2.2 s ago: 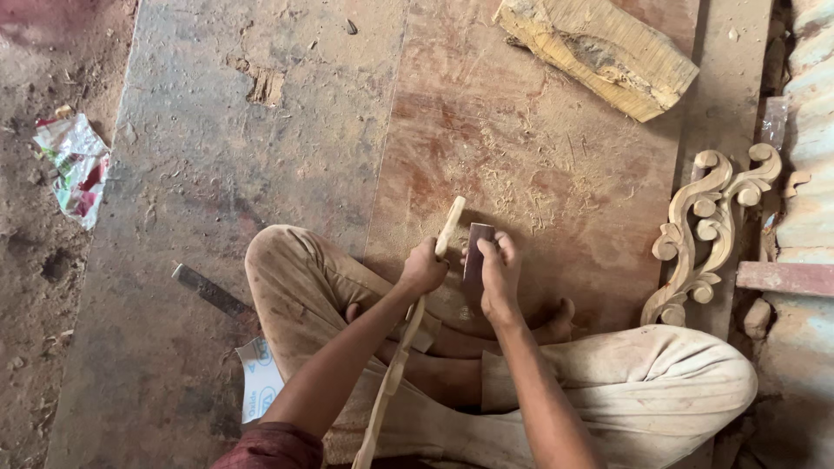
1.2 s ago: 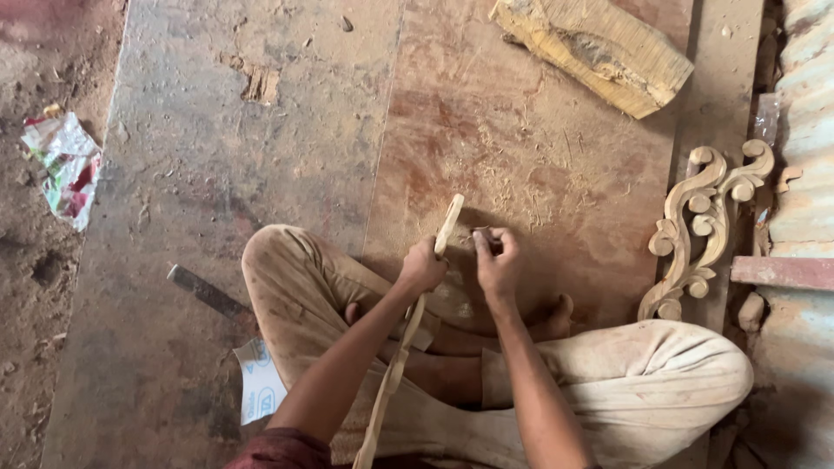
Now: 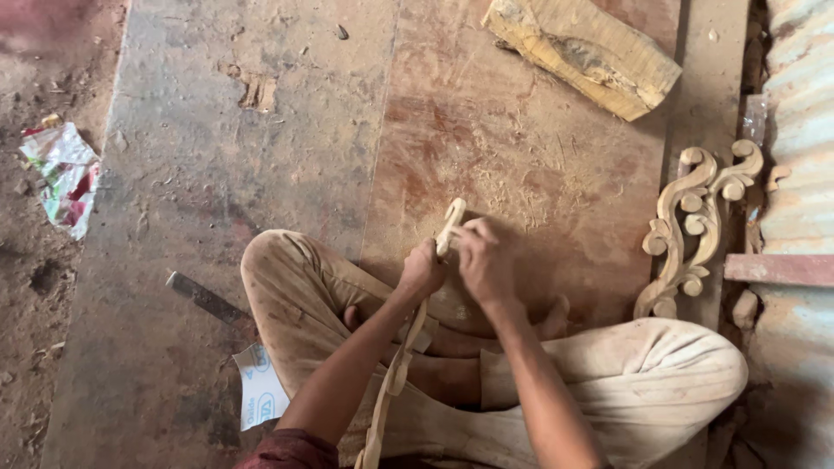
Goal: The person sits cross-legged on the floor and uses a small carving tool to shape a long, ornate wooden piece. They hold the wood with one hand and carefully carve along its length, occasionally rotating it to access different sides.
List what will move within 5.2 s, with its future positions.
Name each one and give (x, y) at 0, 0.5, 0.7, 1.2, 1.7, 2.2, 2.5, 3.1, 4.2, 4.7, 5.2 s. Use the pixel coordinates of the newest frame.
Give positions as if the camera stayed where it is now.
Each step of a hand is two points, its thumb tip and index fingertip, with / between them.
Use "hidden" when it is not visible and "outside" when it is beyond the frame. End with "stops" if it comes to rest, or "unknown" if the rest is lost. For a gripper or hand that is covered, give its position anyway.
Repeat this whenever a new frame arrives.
long carved wooden scroll piece: (408, 344) (411, 352) (420, 357) (428, 355) (433, 356) (431, 357) (430, 355) (432, 360) stops
dark folded sandpaper: (467, 245) (482, 256) (472, 267) (485, 255) (488, 257) (483, 267) (484, 266) (490, 269) (489, 270) (501, 235) (499, 250)
left hand: (447, 259)/(435, 258) (462, 287)/(460, 294) (459, 298)/(454, 294) (462, 289)/(454, 288) (463, 288)/(450, 287) (466, 288)/(455, 284) (467, 287)/(457, 286) (469, 288)/(461, 281) (470, 290)/(462, 287) (473, 295)/(465, 294) (474, 285)/(463, 282)
right hand: (468, 236)/(460, 228) (484, 247)/(486, 239) (472, 245)/(471, 247) (475, 246)/(471, 249) (475, 242)/(475, 246) (478, 234)/(479, 236) (479, 234)/(482, 233) (483, 236)/(486, 234) (484, 235)/(491, 234) (488, 238)/(483, 251) (492, 234)/(489, 243)

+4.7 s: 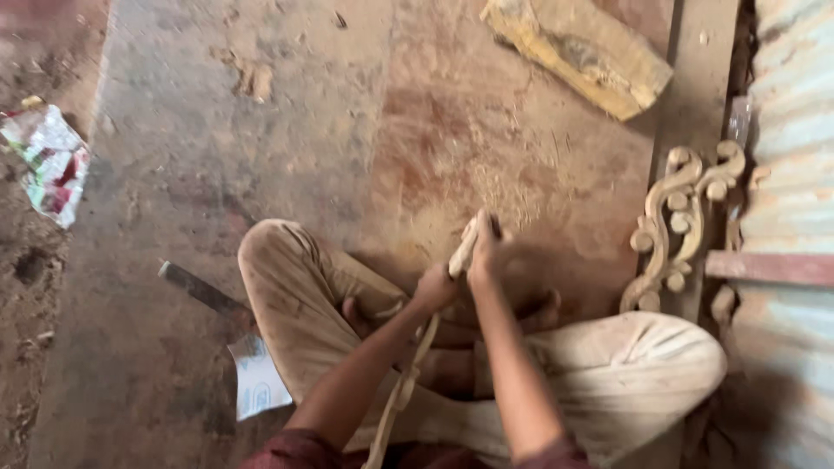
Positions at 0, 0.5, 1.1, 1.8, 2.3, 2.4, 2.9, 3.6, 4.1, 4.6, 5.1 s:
dark folded sandpaper: (494, 228) (493, 242) (495, 245) (500, 233) (500, 245) (501, 240) (506, 244) (492, 278) (504, 244) (505, 238) (495, 250)
right hand: (481, 231)/(477, 243) (486, 226)/(483, 235) (488, 233)/(485, 239) (487, 230)/(482, 243) (486, 238)/(491, 238) (484, 239)/(492, 243) (489, 238)/(488, 239) (496, 253)/(494, 259) (493, 242)/(494, 241) (492, 235)/(495, 231) (482, 240)/(488, 237)

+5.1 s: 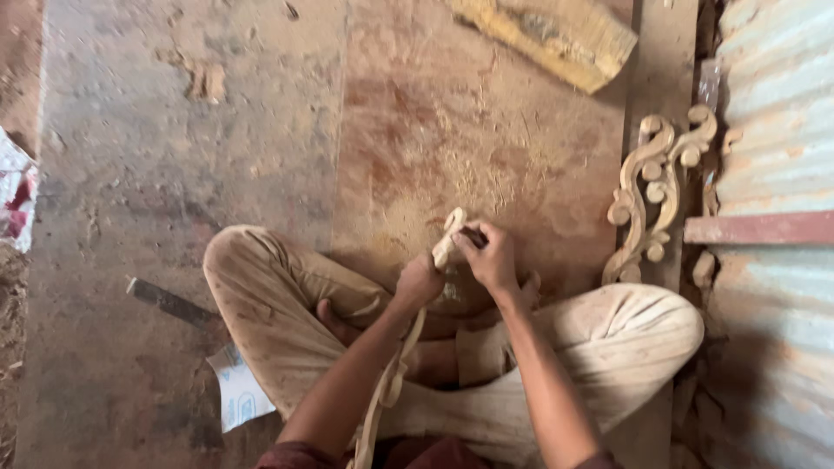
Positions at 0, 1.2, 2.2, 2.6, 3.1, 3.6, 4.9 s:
dark folded sandpaper: (472, 236) (475, 233) (478, 215) (478, 248) (462, 244) (473, 227) (460, 251)
right hand: (457, 227)/(463, 223) (464, 228)/(467, 217) (464, 224)/(466, 218) (465, 239)/(467, 236) (470, 222)/(473, 219) (474, 214)/(472, 220) (474, 207)/(479, 208)

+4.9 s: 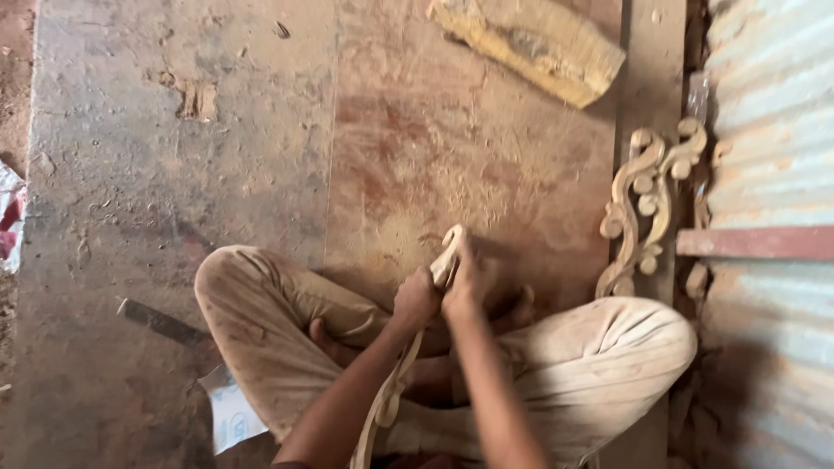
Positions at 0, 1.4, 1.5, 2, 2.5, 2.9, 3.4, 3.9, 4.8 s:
dark folded sandpaper: (452, 270) (461, 238) (456, 271) (459, 241) (450, 268) (455, 252) (463, 273) (451, 270) (453, 262)
right hand: (465, 226)/(471, 226) (466, 225)/(463, 235) (468, 222)/(465, 226) (462, 225)/(460, 234) (464, 222)/(464, 225) (466, 222)/(465, 225) (470, 245)/(466, 251) (464, 237)/(459, 243) (459, 243)/(454, 243)

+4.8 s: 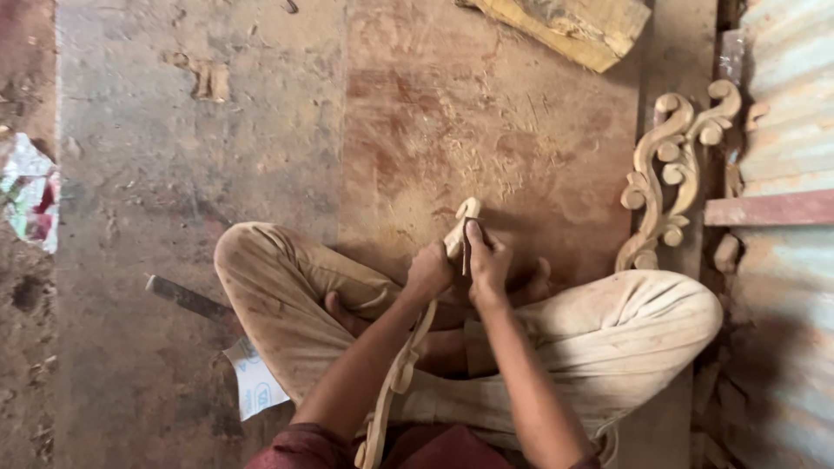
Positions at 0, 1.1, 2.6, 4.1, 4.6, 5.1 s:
long carved wooden scroll piece: (414, 339) (366, 354) (379, 351) (221, 247) (237, 214) (233, 222)
dark folded sandpaper: (467, 245) (519, 263) (515, 252) (497, 261) (468, 240) (467, 236)
left hand: (451, 263)/(441, 256) (423, 241)/(426, 288) (453, 297)/(455, 262) (384, 259)/(376, 254) (373, 234)/(358, 233) (386, 233)/(378, 229)
right hand: (473, 226)/(468, 225) (511, 245)/(513, 256) (507, 240)/(509, 246) (492, 245)/(492, 245) (460, 246)/(464, 228) (457, 246)/(461, 219)

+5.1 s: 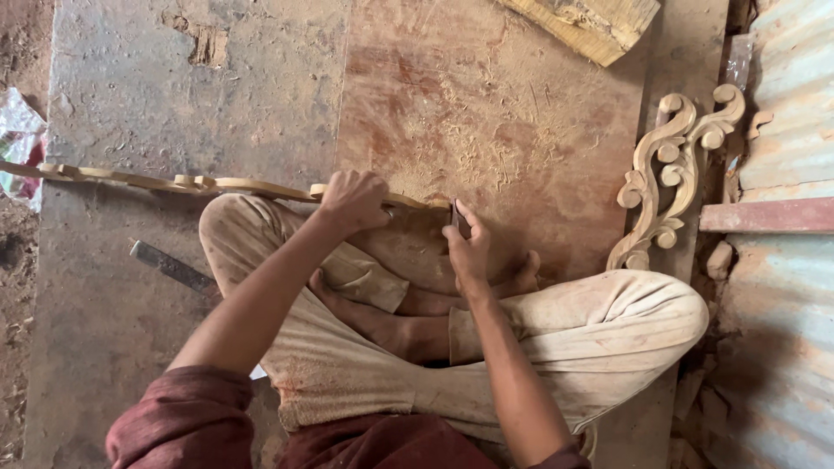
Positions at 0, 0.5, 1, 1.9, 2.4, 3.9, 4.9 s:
dark folded sandpaper: (457, 218) (451, 210) (451, 212) (451, 220) (447, 193) (444, 218) (438, 193)
left hand: (376, 209)/(368, 204) (404, 199)/(399, 198) (402, 203)/(401, 199) stops
right hand: (447, 227)/(453, 200) (445, 228)/(451, 193) (445, 223)/(453, 186) (449, 218)/(454, 180) (447, 215)/(449, 183) (448, 211)/(455, 172) (440, 214)/(445, 176)

